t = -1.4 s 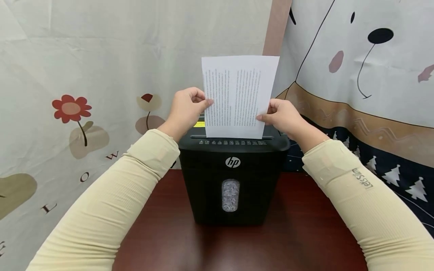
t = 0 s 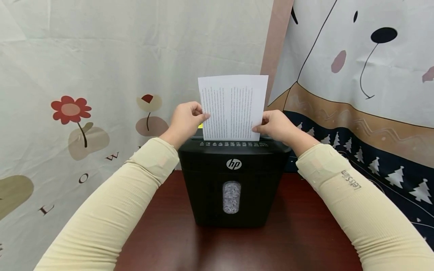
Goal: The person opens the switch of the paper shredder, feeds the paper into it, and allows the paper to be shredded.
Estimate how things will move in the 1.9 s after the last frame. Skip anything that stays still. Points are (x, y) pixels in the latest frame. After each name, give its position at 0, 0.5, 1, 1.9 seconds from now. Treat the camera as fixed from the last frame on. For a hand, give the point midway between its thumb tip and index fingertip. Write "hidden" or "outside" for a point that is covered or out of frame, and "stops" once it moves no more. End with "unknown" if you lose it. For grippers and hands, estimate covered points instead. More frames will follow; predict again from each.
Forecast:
printed white paper sheet: (232, 114) (232, 127) (231, 133) (231, 135)
left hand: (200, 117) (199, 120) (199, 123) (201, 131)

